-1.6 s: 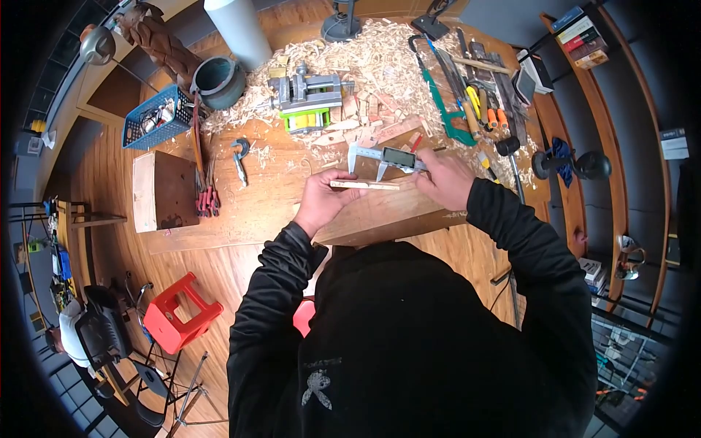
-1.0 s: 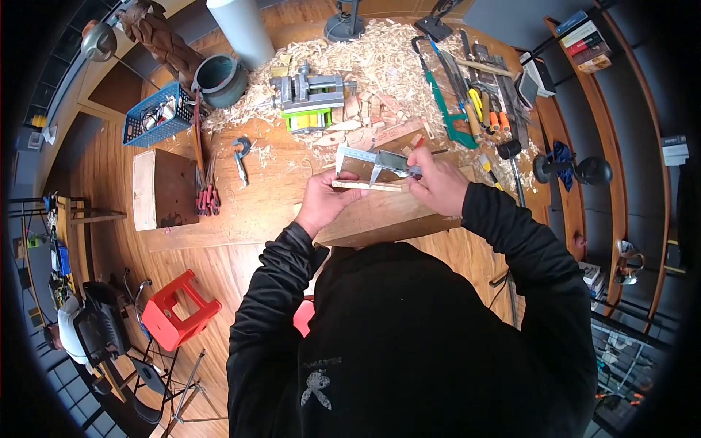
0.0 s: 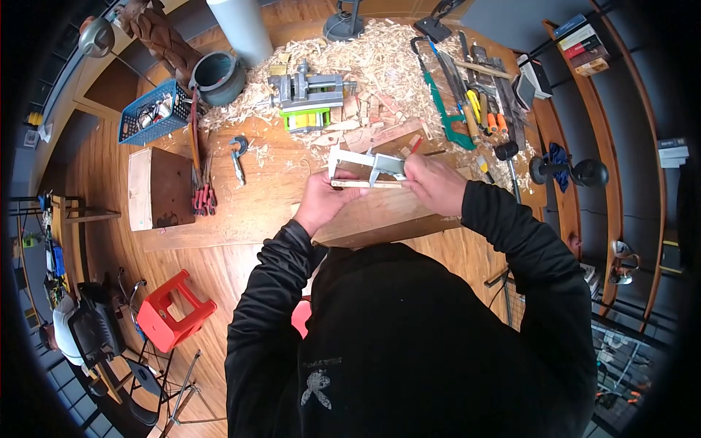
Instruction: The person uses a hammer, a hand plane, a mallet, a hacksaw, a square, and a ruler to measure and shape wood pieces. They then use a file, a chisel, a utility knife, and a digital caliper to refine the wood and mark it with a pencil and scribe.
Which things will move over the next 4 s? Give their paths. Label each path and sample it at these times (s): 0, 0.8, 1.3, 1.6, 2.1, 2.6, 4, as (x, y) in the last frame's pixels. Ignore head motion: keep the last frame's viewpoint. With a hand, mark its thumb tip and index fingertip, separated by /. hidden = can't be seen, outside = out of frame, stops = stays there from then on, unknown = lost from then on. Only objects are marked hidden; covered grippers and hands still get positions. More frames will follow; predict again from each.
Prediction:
digital caliper: (380, 163) (375, 160) (374, 161) (374, 163) (374, 164) (377, 160) (404, 163)
right hand: (408, 182)/(416, 174) (403, 180)/(412, 169) (405, 180)/(416, 170) (404, 180)/(415, 170) (402, 182)/(414, 171) (405, 180)/(416, 170) (415, 190)/(435, 187)

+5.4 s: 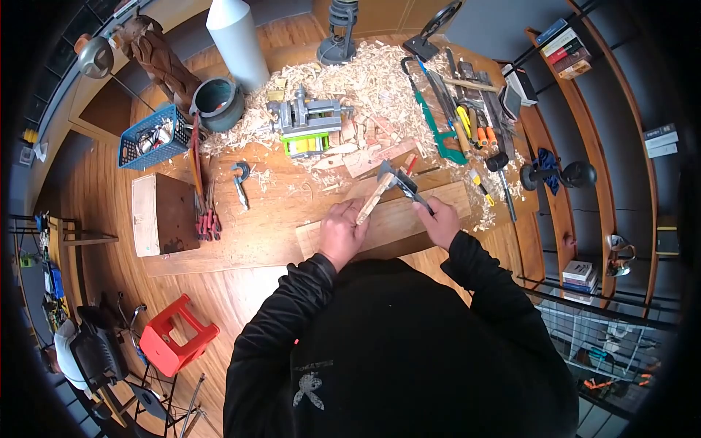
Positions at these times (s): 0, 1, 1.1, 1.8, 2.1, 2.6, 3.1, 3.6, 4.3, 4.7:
digital caliper: (404, 183) (410, 188) (410, 186) (416, 195) (413, 216) (414, 220) (412, 222) stops
small wooden board with grid markings: (373, 199) (378, 202) (377, 201) (353, 187) (343, 182) (361, 188) (348, 194) (334, 200) (328, 202) (327, 201)
left hand: (365, 216)/(363, 200) (368, 219)/(367, 204) (367, 218)/(366, 205) (349, 208)/(347, 200) (338, 195)/(336, 199) (337, 191)/(336, 194) (323, 200)/(321, 199) (306, 211)/(304, 212) (300, 217)/(296, 226) (297, 212)/(295, 222)
right hand: (414, 207)/(426, 216) (420, 209)/(431, 222) (419, 208)/(431, 222) (427, 212)/(439, 223) (425, 227)/(437, 234) (427, 230)/(436, 234) (423, 234)/(432, 238) (419, 238)/(429, 243) stops

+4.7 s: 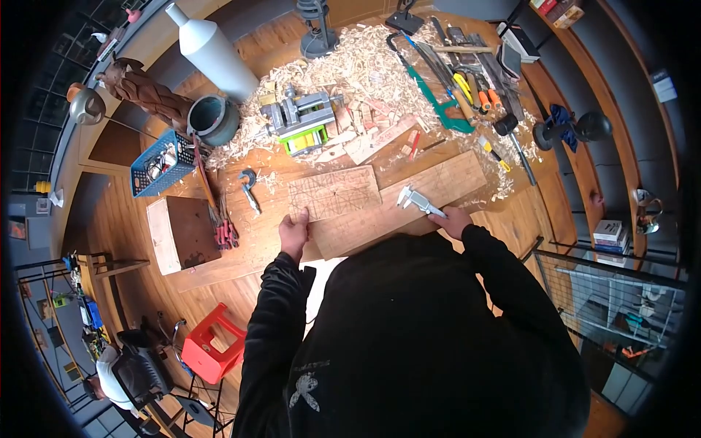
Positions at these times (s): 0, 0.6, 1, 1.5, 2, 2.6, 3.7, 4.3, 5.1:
digital caliper: (421, 200) (418, 201) (418, 203) (418, 202) (419, 201) (416, 200) (393, 207) (390, 206) (386, 203)
small wooden board with grid markings: (333, 193) (334, 194) (334, 198) (334, 197) (336, 192) (333, 192) (328, 194) (314, 192) (319, 190)
left hand: (305, 209)/(305, 219) (305, 212)/(306, 221) (308, 217)/(308, 225) (307, 216)/(306, 225) (308, 208)/(308, 218) (306, 211)/(304, 215) (300, 213)/(299, 219) (290, 211)/(285, 221) (265, 228)/(257, 230)
right hand: (431, 217)/(443, 221) (429, 220)/(441, 224) (428, 222)/(440, 225) (430, 222)/(442, 226) (432, 220)/(446, 223) (433, 218)/(446, 220) (413, 223)/(428, 223) (411, 223)/(424, 221) (407, 216)/(421, 216)

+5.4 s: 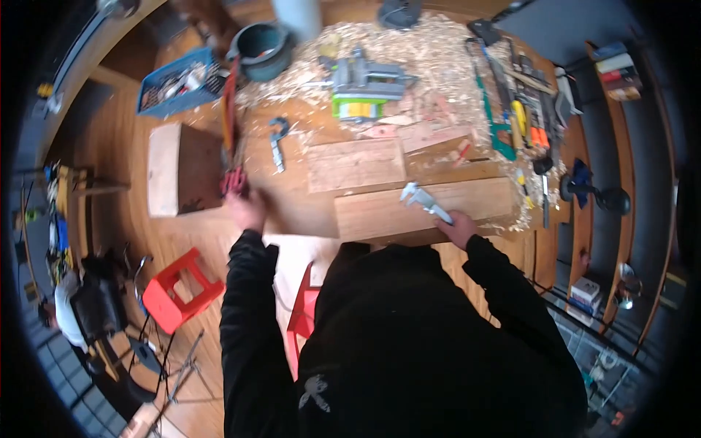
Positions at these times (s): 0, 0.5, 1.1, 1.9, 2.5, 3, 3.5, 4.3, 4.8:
digital caliper: (425, 201) (483, 174) (534, 122) (509, 90) (504, 87) (499, 91) (496, 100) stops
thin red-handled needle file: hidden hidden (260, 175) (280, 194) (284, 191) (283, 193) (289, 177) (390, 183) (402, 200)
left hand: (253, 190)/(238, 187) (258, 185)/(250, 189) (267, 179)/(253, 174) (284, 198)/(276, 187) (290, 194)/(283, 191) (284, 196)/(276, 182) (295, 187)/(295, 190) (346, 197)/(335, 189) (334, 189)/(333, 141)
right hand: (438, 222)/(446, 224) (480, 201)/(480, 205) (527, 148)/(525, 152) (507, 111)/(508, 114) (500, 111)/(498, 115) (497, 113)/(497, 113) (497, 121)/(497, 116) (385, 191)/(385, 196) (406, 205)/(404, 205)

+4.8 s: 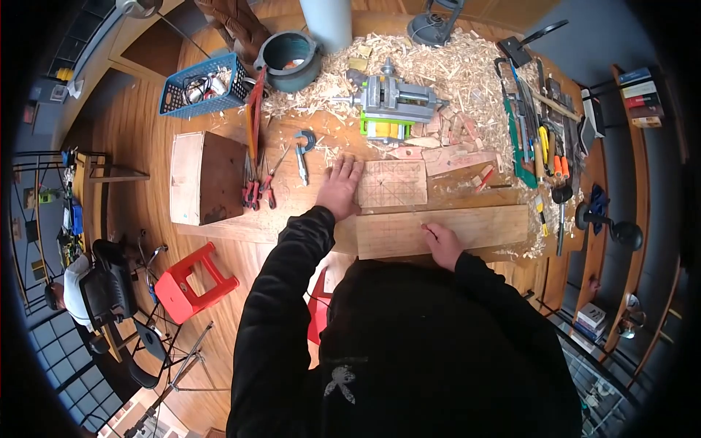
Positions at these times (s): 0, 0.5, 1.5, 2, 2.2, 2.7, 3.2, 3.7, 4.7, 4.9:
small wooden board with grid markings: (381, 184) (387, 186) (403, 203) (406, 204) (407, 201) (411, 204) (415, 204) (417, 201) (416, 195) (416, 195)
left hand: (356, 208)/(359, 161) (361, 212)/(367, 166) (381, 239)/(370, 197) (378, 231)/(374, 205) (380, 228)/(374, 207) (383, 226)/(379, 208) (384, 226)/(381, 211) (384, 221)/(382, 209) stops
right hand: (426, 231)/(424, 229) (422, 234)/(421, 233) (421, 244)/(422, 241) (418, 239)/(419, 235) (419, 235)/(421, 233) (421, 237)/(422, 233) (421, 237)/(421, 229) (421, 236)/(423, 232) (418, 234)/(420, 234) (420, 229)/(421, 228)

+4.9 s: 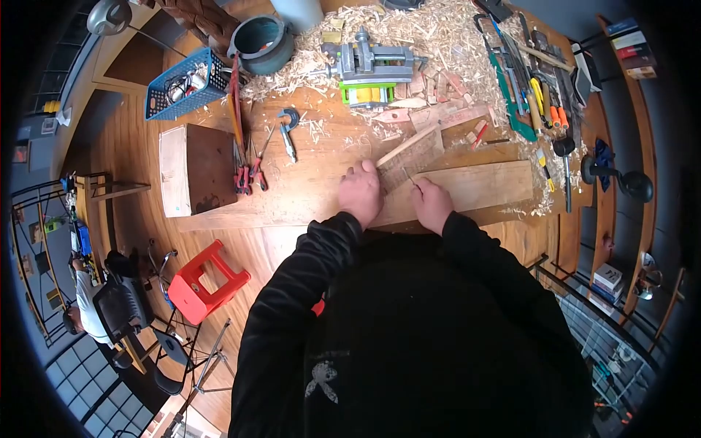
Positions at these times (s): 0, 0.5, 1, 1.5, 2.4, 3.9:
small wooden board with grid markings: (407, 158) (417, 172) (420, 170) (422, 171) stops
thin red-handled needle file: (413, 183) (423, 188) (425, 191) (424, 195) stops
left hand: (373, 187)/(368, 173) (377, 190)/(375, 176) (381, 190)/(380, 176) stops
right hand: (414, 190)/(416, 190) (420, 189)/(420, 190) (423, 192)/(423, 192) (426, 197)/(423, 195) (422, 207)/(425, 210) (424, 207)/(426, 208)

